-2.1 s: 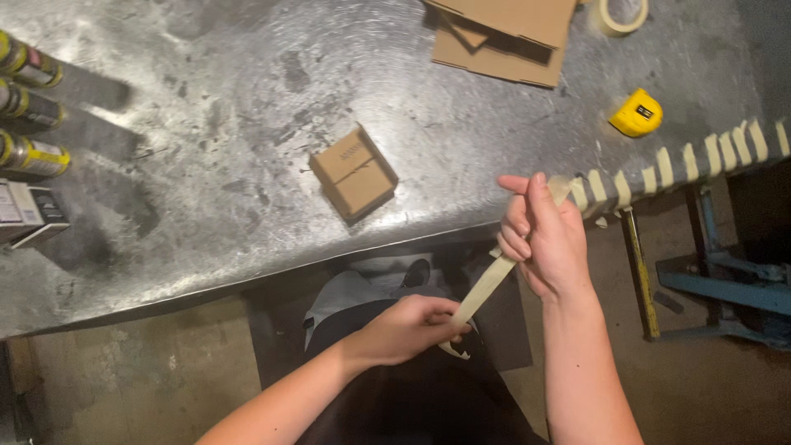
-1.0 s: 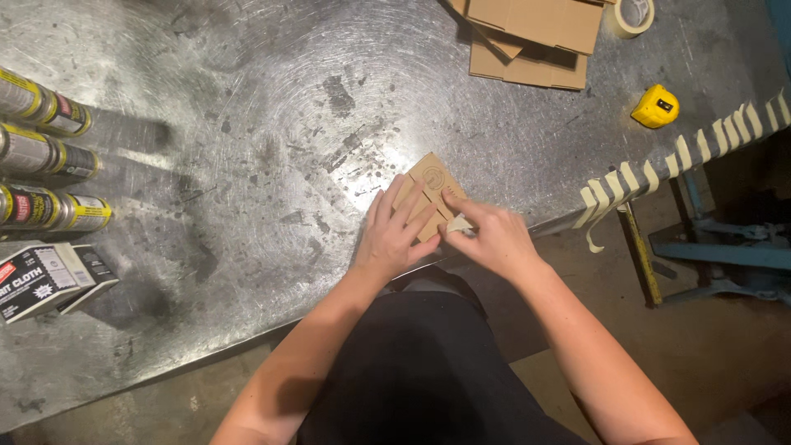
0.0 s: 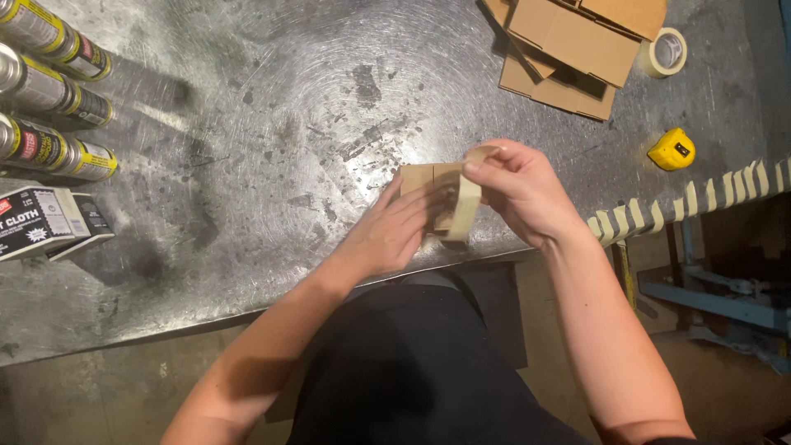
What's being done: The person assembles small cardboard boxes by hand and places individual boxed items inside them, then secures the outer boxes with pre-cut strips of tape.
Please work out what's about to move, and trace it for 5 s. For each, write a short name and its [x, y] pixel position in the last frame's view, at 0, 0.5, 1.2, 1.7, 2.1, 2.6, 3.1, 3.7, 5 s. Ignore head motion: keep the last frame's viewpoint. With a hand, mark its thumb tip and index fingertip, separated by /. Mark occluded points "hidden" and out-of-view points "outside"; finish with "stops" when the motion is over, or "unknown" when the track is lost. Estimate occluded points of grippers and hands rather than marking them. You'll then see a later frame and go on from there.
strip of masking tape: [463, 213] [436, 193] [434, 195] [432, 202] [432, 196] [437, 194] [434, 196] [424, 204] [442, 228]
left hand: [429, 232]/[437, 215] [438, 223]/[421, 231] [441, 225]/[430, 235] [436, 224]/[430, 233] [433, 220]/[432, 229] [435, 224]/[432, 234] [434, 227]/[432, 238] [425, 234]/[417, 236] [465, 249]/[461, 258]
right hand: [465, 164]/[465, 156] [432, 144]/[433, 133] [425, 142]/[425, 135] [421, 144]/[420, 139] [426, 138]/[427, 134] [432, 133]/[430, 131] [428, 143]/[425, 135] [422, 164]/[424, 162] [418, 159]/[416, 156]

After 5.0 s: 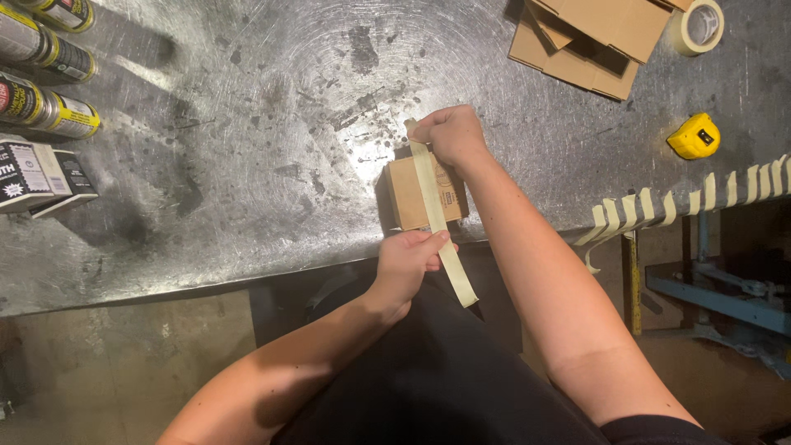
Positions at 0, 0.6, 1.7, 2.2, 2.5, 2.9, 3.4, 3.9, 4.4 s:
small brown cardboard box: [426, 190] [426, 190] [439, 195] [438, 197] [437, 198] [439, 204] [325, 210] [227, 174] [205, 167]
strip of masking tape: [434, 208] [432, 204] [441, 212] [439, 209] [440, 195] [449, 194] [264, 231] [185, 175] [155, 171]
left hand: [454, 231]/[450, 241] [443, 231]/[440, 239] [442, 242]/[435, 240] [440, 232]/[428, 230] [420, 231]/[410, 228] [411, 229]/[420, 232] [318, 258]/[286, 230] [200, 225]/[184, 188] [32, 188]/outside
right hand: [414, 133]/[412, 130] [408, 168]/[432, 152] [436, 234]/[424, 156] [435, 233]/[422, 157] [436, 232]/[423, 155] [443, 243]/[435, 162] [360, 242]/[360, 191] [255, 221]/[264, 173] [256, 178]/[271, 159]

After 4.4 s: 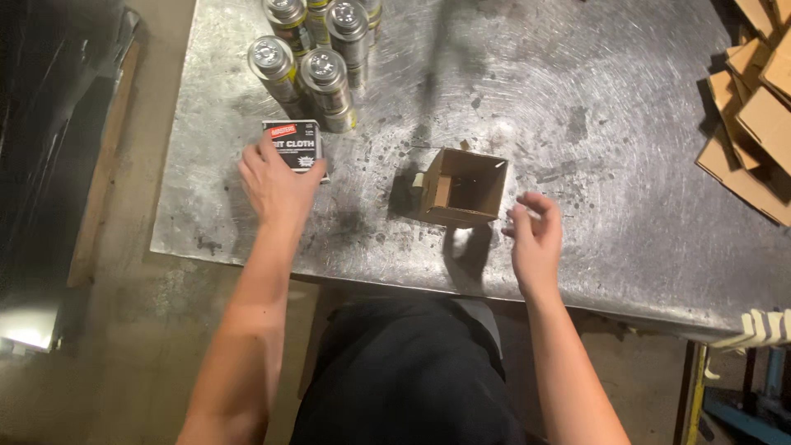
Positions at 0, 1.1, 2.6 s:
small brown cardboard box: [462, 188] [473, 204] [463, 125]
strip of masking tape: [418, 179] hidden [462, 162]
black grit cloth box: [292, 148] [468, 201] [449, 132]
left hand: [322, 166]/[263, 135] [456, 226]/[486, 193] [457, 156]/[426, 132]
right hand: [515, 210]/[526, 198] [498, 209]/[500, 203] [495, 194]/[497, 176]

